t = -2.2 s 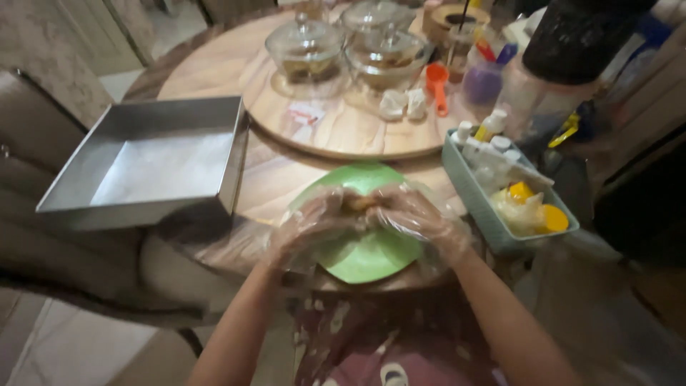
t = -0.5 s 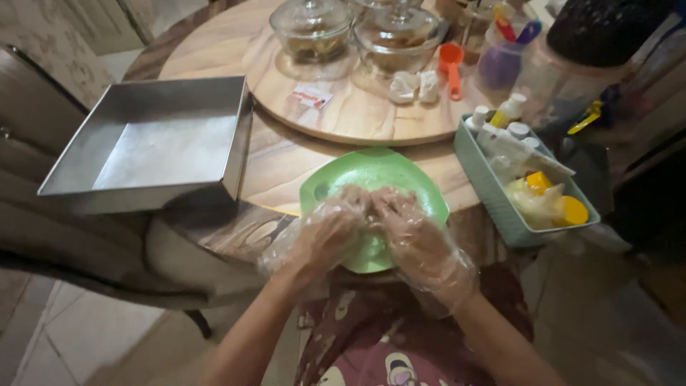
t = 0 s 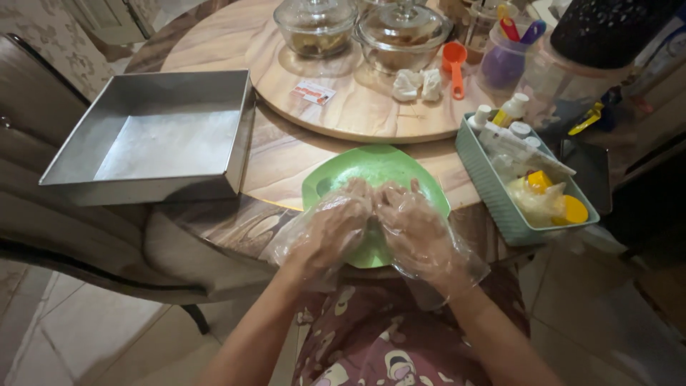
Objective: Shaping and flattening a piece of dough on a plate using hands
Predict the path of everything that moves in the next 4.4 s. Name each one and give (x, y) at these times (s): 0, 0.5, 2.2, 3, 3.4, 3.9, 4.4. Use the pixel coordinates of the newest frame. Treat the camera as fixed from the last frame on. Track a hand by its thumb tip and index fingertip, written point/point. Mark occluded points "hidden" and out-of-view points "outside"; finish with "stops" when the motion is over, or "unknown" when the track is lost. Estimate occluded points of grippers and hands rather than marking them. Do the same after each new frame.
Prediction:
brown piece of dough: (373, 208) (386, 210) (383, 200) (362, 197) (361, 202) stops
left hand: (372, 226)/(370, 224) (380, 245)/(372, 237) (333, 223)/(360, 218) (363, 213)/(344, 209) (340, 209)/(331, 201) (345, 202)/(346, 186) (357, 207)/(349, 195)
right hand: (364, 226)/(369, 202) (400, 223)/(384, 198) (424, 190)/(407, 197) (387, 197)/(391, 188) (352, 213)/(360, 198) stops

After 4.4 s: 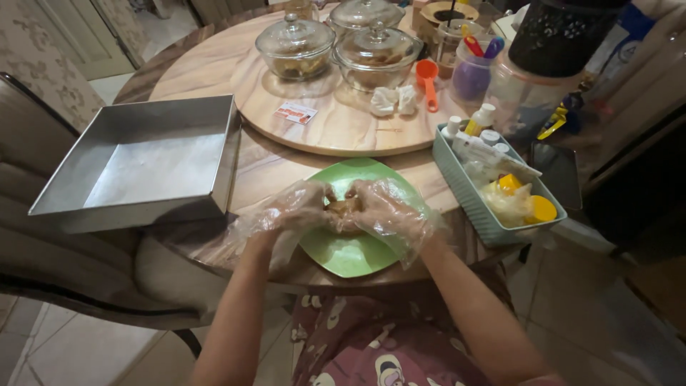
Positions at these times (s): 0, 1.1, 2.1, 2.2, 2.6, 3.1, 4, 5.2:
brown piece of dough: (342, 213) (346, 216) (368, 210) (369, 211) (371, 209) (361, 219) (363, 209) (353, 221)
left hand: (342, 218)/(334, 207) (342, 212)/(341, 213) (377, 220)/(369, 209) (379, 225)/(372, 214) (380, 246)/(374, 229) (381, 224)/(379, 216) (369, 222)/(365, 213) (360, 214)/(355, 221)
right hand: (335, 225)/(343, 210) (351, 211)/(348, 200) (366, 230)/(379, 208) (365, 229)/(373, 207) (376, 222)/(371, 206) (367, 208)/(370, 208) (367, 208)/(366, 201) (359, 198)/(362, 207)

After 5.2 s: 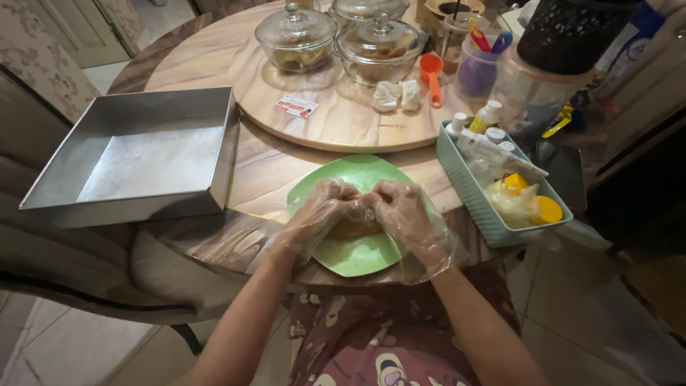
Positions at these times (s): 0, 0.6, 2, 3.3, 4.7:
brown piece of dough: (356, 219) (364, 203) (349, 211) (357, 214) (365, 202)
left hand: (363, 212)/(357, 219) (359, 241)/(354, 233) (358, 228)/(349, 223) (350, 239)/(338, 217) (347, 213)/(351, 201)
right hand: (362, 195)/(365, 204) (356, 209)/(356, 199) (343, 218)/(343, 198) (372, 217)/(370, 199) (378, 216)/(359, 192)

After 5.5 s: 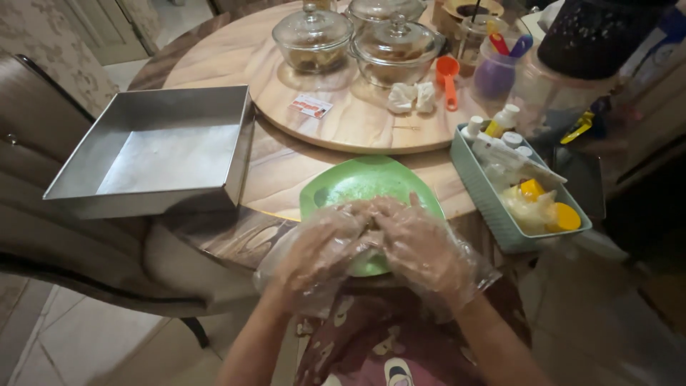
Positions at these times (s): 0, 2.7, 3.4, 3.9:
left hand: (359, 252)/(367, 224) (370, 218)/(352, 209) (367, 213)/(365, 208) (367, 205)/(372, 198)
right hand: (381, 232)/(379, 202) (371, 231)/(382, 199) (365, 204)/(367, 201) (370, 198)/(371, 198)

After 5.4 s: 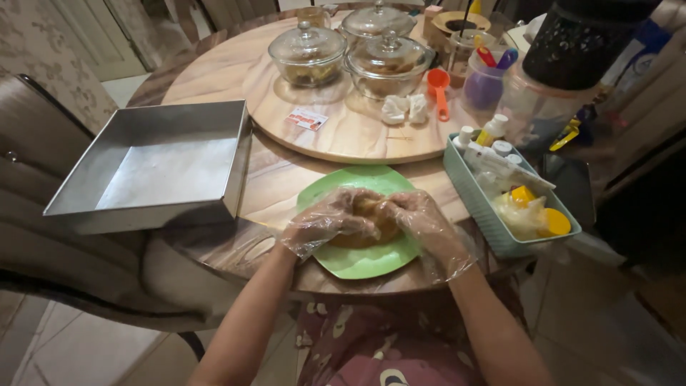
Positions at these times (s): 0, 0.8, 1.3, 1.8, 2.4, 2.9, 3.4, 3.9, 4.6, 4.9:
left hand: (383, 233)/(388, 200) (374, 233)/(385, 202) (370, 236)/(385, 201) (368, 234)/(382, 197) (367, 238)/(381, 195) (377, 243)/(391, 201) (370, 238)/(388, 200) (369, 243)/(384, 199) (354, 255)/(361, 215) (341, 251)/(343, 210)
right hand: (376, 210)/(371, 217) (365, 215)/(368, 224) (360, 241)/(364, 227) (374, 216)/(363, 206) (375, 223)/(376, 220) (369, 220)/(369, 226) (381, 235)/(383, 233) (373, 223)/(370, 220) (352, 242)/(358, 227) (357, 235)/(360, 214)

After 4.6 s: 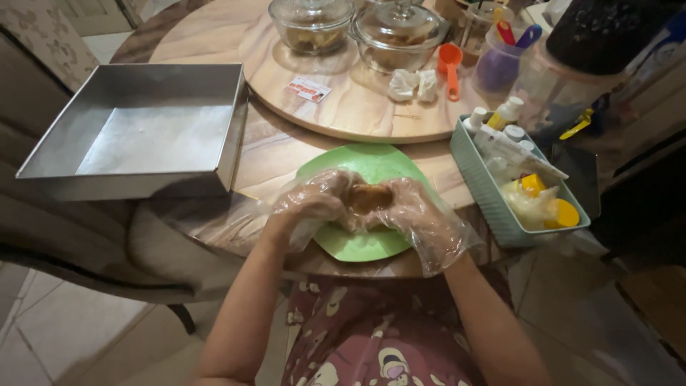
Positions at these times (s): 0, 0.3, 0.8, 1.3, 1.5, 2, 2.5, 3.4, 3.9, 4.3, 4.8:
brown piece of dough: (369, 202) (361, 205) (361, 203) (355, 212) (351, 214) (349, 219) (360, 212) (371, 216) (362, 207) (362, 215) (358, 210)
left hand: (354, 238)/(362, 197) (339, 233)/(342, 190) (342, 229)/(347, 203) (352, 218)/(354, 196) (356, 200)/(360, 178) (327, 216)/(341, 196) (344, 212)/(345, 199) (361, 223)/(355, 190) (342, 231)/(346, 203) (350, 232)/(357, 240) (345, 237)/(355, 233)
right hand: (353, 225)/(360, 209) (358, 217)/(362, 195) (352, 217)/(353, 204) (347, 206)/(348, 198) (346, 207)/(350, 200) (344, 199)/(346, 200) (371, 195)/(372, 192) (381, 213)/(379, 184) (370, 217)/(363, 220) (408, 239)/(385, 215) (390, 221)/(386, 219)

